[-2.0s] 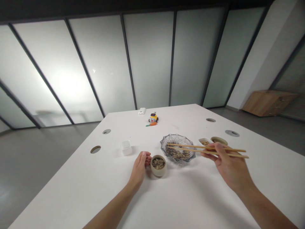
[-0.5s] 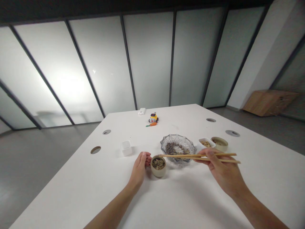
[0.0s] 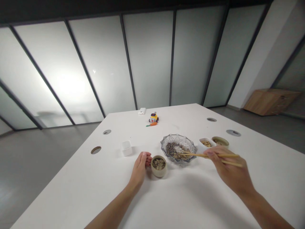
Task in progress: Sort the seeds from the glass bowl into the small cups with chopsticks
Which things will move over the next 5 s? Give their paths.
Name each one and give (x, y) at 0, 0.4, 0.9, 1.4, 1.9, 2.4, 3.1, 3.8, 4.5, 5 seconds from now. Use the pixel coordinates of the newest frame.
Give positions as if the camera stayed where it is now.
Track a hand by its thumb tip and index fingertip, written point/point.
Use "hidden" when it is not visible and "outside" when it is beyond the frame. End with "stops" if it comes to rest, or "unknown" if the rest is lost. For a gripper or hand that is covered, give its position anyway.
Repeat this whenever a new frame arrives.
pair of wooden chopsticks: (210, 157) (208, 158) (210, 151) (199, 152) (201, 150) (203, 149) (203, 159) (211, 160) (214, 151) (203, 152)
right hand: (209, 150)/(204, 154) (205, 152)/(202, 156) (218, 141)/(213, 147) (212, 142)/(210, 146) (213, 138)/(215, 144) (220, 142)/(216, 144) (207, 151)/(200, 156) (205, 153)/(203, 157) (217, 142)/(211, 147) (214, 143)/(212, 147)

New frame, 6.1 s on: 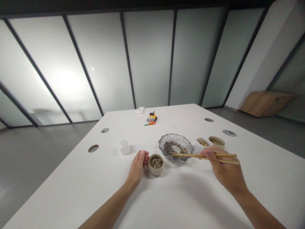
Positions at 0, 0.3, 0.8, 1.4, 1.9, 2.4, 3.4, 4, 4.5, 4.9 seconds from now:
right hand: (206, 149)/(201, 156) (200, 151)/(197, 156) (202, 150)/(199, 156) (204, 150)/(200, 156) (201, 151)/(198, 157) (212, 142)/(205, 149) (198, 152)/(194, 156) (205, 148)/(200, 152) (213, 147)/(206, 152) (204, 151)/(200, 156)

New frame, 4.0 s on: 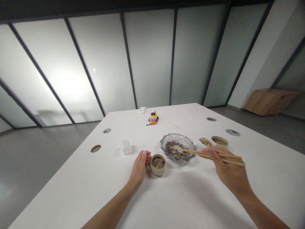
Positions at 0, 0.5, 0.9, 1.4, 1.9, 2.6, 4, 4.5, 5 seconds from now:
pair of wooden chopsticks: (208, 155) (212, 153) (209, 157) (212, 155) (201, 156) (208, 156) hidden (213, 155) (203, 155)
right hand: (208, 148)/(203, 152) (217, 147)/(209, 152) (207, 151)/(203, 156) (211, 149)/(206, 153) (211, 147)/(204, 152) (206, 151)/(202, 155) unknown

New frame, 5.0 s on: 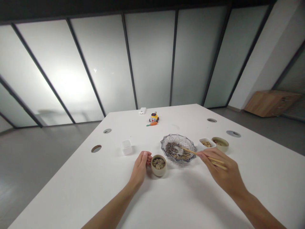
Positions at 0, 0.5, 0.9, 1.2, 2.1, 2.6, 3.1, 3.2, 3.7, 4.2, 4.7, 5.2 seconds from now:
pair of wooden chopsticks: (204, 156) (212, 150) (206, 148) (204, 149) (203, 155) (215, 152) (214, 155) (213, 155) (211, 155) (208, 150) (209, 152) (211, 155)
right hand: (200, 155)/(198, 157) (218, 143)/(213, 147) (218, 141)/(217, 144) (216, 142)/(216, 144) (211, 147)/(207, 153) (216, 145)/(210, 149) (211, 151)/(207, 153) (211, 151)/(207, 153) (208, 151)/(205, 153) (219, 142)/(216, 148) (216, 145)/(210, 150) (208, 152)/(204, 154)

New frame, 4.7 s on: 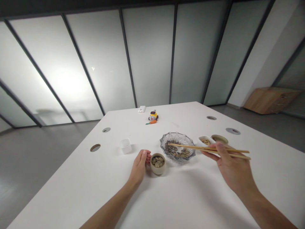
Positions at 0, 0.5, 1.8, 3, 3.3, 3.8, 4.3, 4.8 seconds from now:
pair of wooden chopsticks: (209, 149) (210, 153) (203, 154) (200, 155) (205, 153) (199, 156) (207, 143) (199, 141)
right hand: (216, 142)/(209, 147) (207, 150)/(204, 152) (199, 155)/(196, 156) (197, 155)/(194, 155) (203, 149)/(200, 151) (209, 148)/(204, 151) (204, 136)/(201, 142) (194, 134)/(195, 143)

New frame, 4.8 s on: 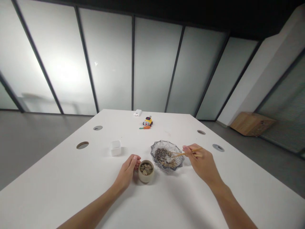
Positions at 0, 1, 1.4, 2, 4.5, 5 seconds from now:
pair of wooden chopsticks: (187, 153) (186, 155) (189, 156) (188, 156) (185, 160) (191, 156)
left hand: (138, 155)/(141, 162) (139, 154)/(142, 161) (139, 154)/(142, 161) (141, 159)/(142, 161) (148, 182)/(144, 158) (148, 183)/(144, 159)
right hand: (184, 147)/(184, 155) (185, 151)/(183, 153) (188, 153)/(187, 151) (187, 153)/(185, 152) (191, 154)/(188, 155) (190, 151)/(189, 151)

